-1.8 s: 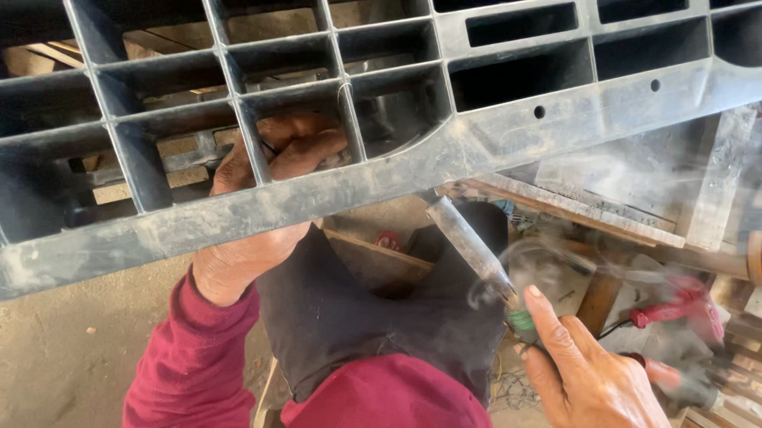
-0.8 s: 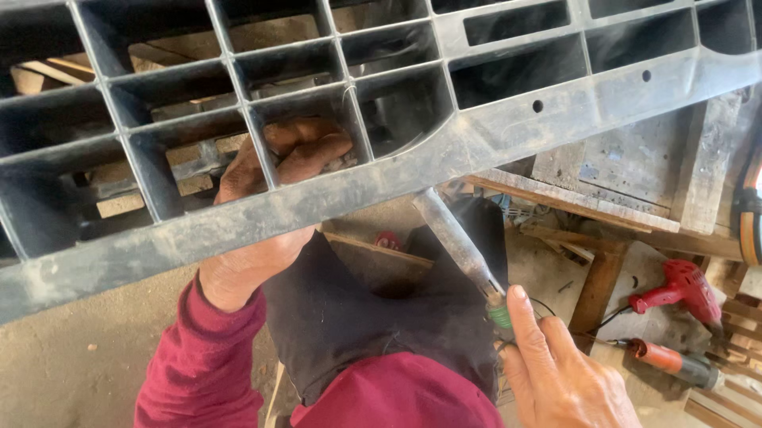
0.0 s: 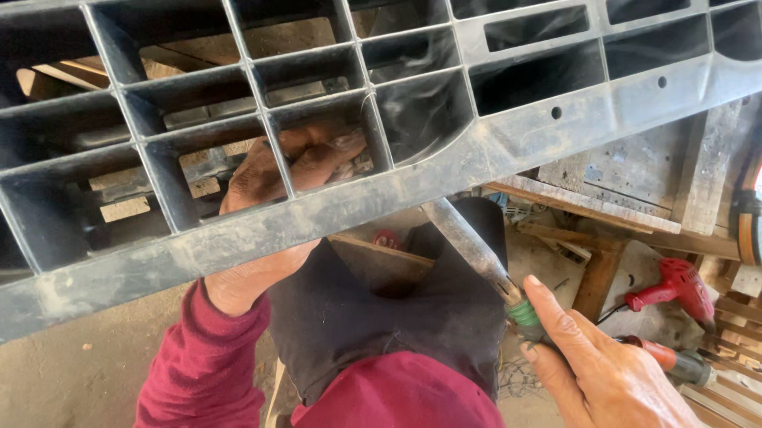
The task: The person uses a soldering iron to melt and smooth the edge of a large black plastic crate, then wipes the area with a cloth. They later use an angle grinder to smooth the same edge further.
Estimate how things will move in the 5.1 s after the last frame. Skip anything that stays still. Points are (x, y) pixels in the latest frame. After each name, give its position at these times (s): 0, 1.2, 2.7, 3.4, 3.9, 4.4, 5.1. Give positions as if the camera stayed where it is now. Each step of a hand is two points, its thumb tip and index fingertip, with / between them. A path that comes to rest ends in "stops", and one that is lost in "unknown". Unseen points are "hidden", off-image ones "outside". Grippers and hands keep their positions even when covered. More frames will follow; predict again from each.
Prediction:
soldering iron with green grip: (491, 269) (477, 274) (458, 283) (482, 274) (494, 272) (480, 272) (439, 250)
small grey cloth: (355, 164) (359, 163) (362, 164) (357, 163) (361, 161) (387, 167) (415, 174)
left hand: (341, 172)/(353, 132) (346, 174)/(355, 135) (343, 171)/(354, 139) (344, 173)/(354, 137) (337, 181)/(355, 135) (355, 180)/(355, 149) (413, 194)/(404, 177)
right hand: (538, 357)/(537, 279) (525, 358)/(526, 285) (508, 366)/(507, 296) (515, 365)/(525, 290) (530, 355)/(543, 288) (499, 334)/(501, 289) (447, 298)/(447, 279)

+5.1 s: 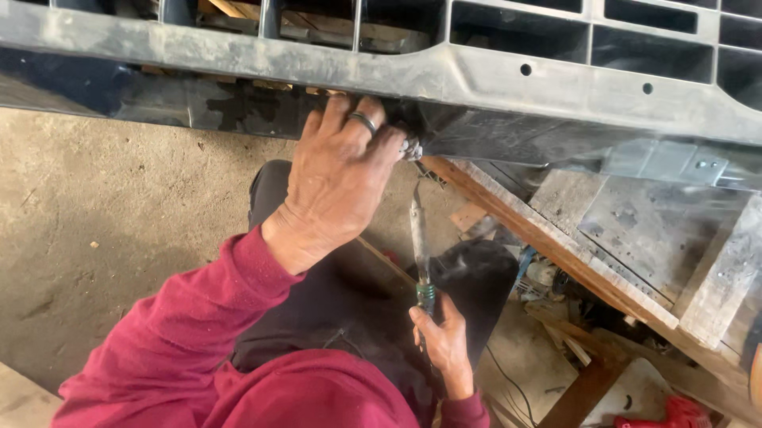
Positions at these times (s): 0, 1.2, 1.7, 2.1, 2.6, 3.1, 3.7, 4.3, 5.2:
soldering iron with green grip: (423, 264) (422, 254) (423, 260) (438, 246) (460, 227) (433, 284) (443, 273) (454, 268) (391, 258)
small grey cloth: (408, 147) (388, 147) (326, 142) (507, 260) (743, 318) (720, 284) stops
left hand: (394, 150)/(391, 132) (401, 180)/(399, 151) (329, 153)/(321, 137) (523, 277)/(549, 255) outside (432, 243)/(438, 222) (370, 165)/(369, 161) (371, 157)/(374, 154) (282, 121)/(279, 106)
right hand: (412, 311)/(420, 296) (412, 302)/(419, 287) (413, 306)/(421, 287) (414, 313)/(423, 309) (448, 316)/(466, 280) (436, 342)/(444, 309) (443, 336)/(468, 293) (467, 359)/(494, 299) (394, 350)/(420, 294)

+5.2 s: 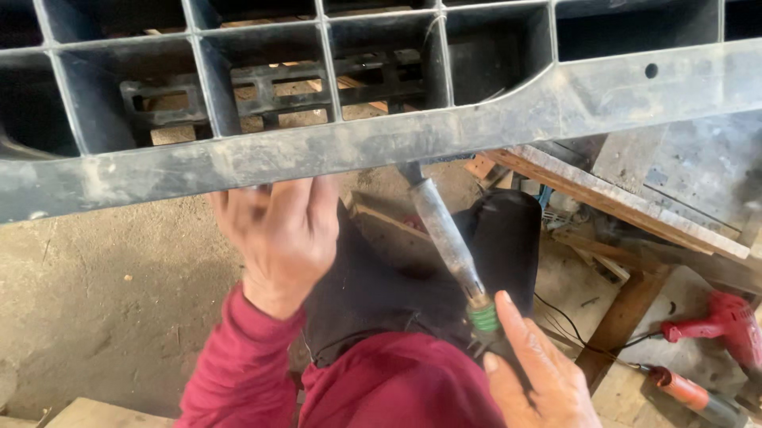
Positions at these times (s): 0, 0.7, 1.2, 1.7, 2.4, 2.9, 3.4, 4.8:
soldering iron with green grip: (462, 269) (453, 273) (455, 276) (451, 268) (488, 264) (516, 266) (508, 253) (484, 229)
left hand: (332, 169)/(323, 153) (326, 108)/(317, 72) (313, 125)/(321, 109) (307, 122)/(316, 110) (305, 124)/(311, 118) (309, 128)/(302, 109) (326, 125)/(289, 101) (410, 181)/(365, 98)
right hand: (491, 361)/(505, 303) (478, 352)/(495, 294) (476, 353)/(496, 295) (470, 351)/(488, 294) (501, 352)/(524, 293) (541, 355)/(558, 296) (542, 342)/(554, 276) (494, 279)/(510, 244)

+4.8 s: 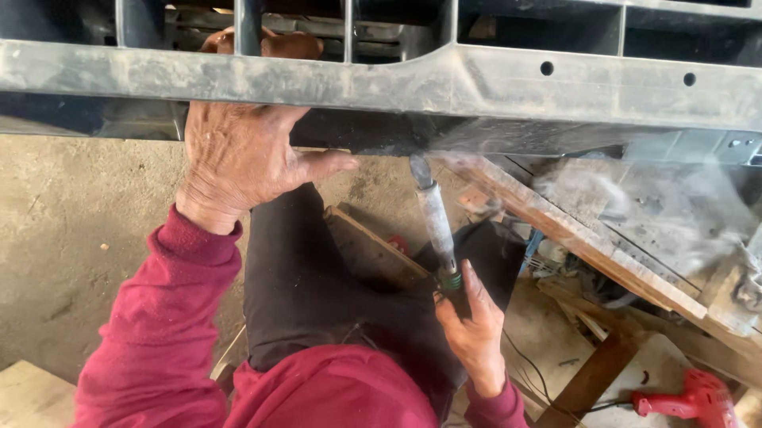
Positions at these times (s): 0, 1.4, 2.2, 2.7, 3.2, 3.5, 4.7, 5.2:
soldering iron with green grip: (442, 244) (456, 239) (459, 252) (447, 261) (456, 259) (448, 248) (417, 219) (427, 235)
left hand: (356, 168)/(323, 79) (351, 164)/(336, 84) (350, 178)/(330, 87) (339, 165)/(332, 85) (343, 168)/(339, 77) (357, 172)/(344, 60) (364, 164)/(352, 51) (360, 162)/(348, 52)
right hand: (444, 297)/(463, 262) (466, 299)/(485, 256) (468, 318)/(485, 266) (453, 331)/(478, 282) (461, 333)/(488, 281) (448, 303)/(475, 261) (399, 244)/(412, 243) (416, 279)/(434, 258)

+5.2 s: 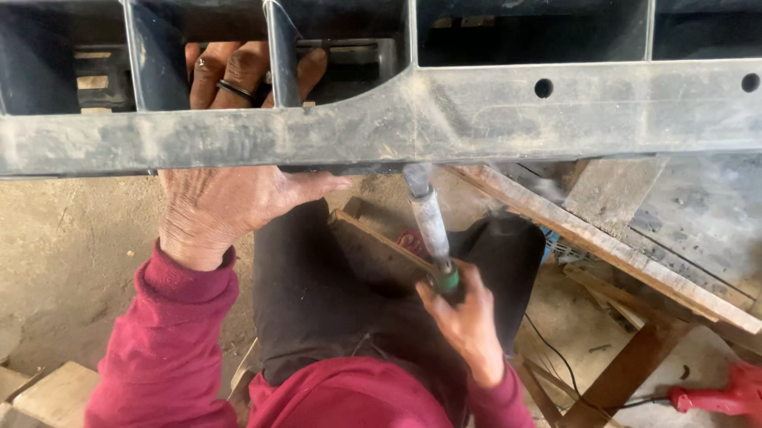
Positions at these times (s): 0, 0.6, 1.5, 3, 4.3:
soldering iron with green grip: (435, 240) (452, 284) (453, 292) (465, 249) (459, 271)
left hand: (345, 181)/(314, 61) (331, 179)/(304, 70) (325, 163)/(290, 70) (321, 172)/(303, 81) (317, 168)/(298, 69)
right hand: (424, 289)/(444, 265) (473, 388)/(490, 327) (459, 390)/(489, 325) (480, 316)/(496, 274) (476, 357)/(495, 302)

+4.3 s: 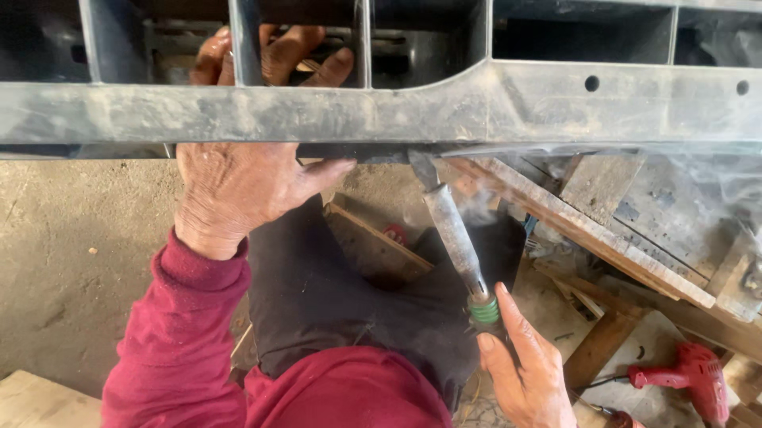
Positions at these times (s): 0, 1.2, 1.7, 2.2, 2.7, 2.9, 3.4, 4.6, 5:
soldering iron with green grip: (464, 259) (432, 254) (388, 239) (383, 237) (384, 235) (384, 234) (383, 235) (416, 259) (414, 260)
left hand: (343, 157)/(341, 59) (280, 148)/(234, 64) (271, 139)/(254, 87) (270, 134)/(258, 85) (271, 141)/(260, 91) (272, 140)/(261, 90) (269, 139)/(260, 91) (267, 131)/(257, 84) (263, 130)/(256, 81)
right hand: (482, 339)/(499, 287) (460, 348)/(476, 287) (381, 296)/(397, 272) (377, 287)/(393, 260) (377, 287)/(390, 265) (375, 286)/(388, 271) (373, 286)/(384, 266) (420, 337)/(430, 300) (423, 340)/(433, 301)

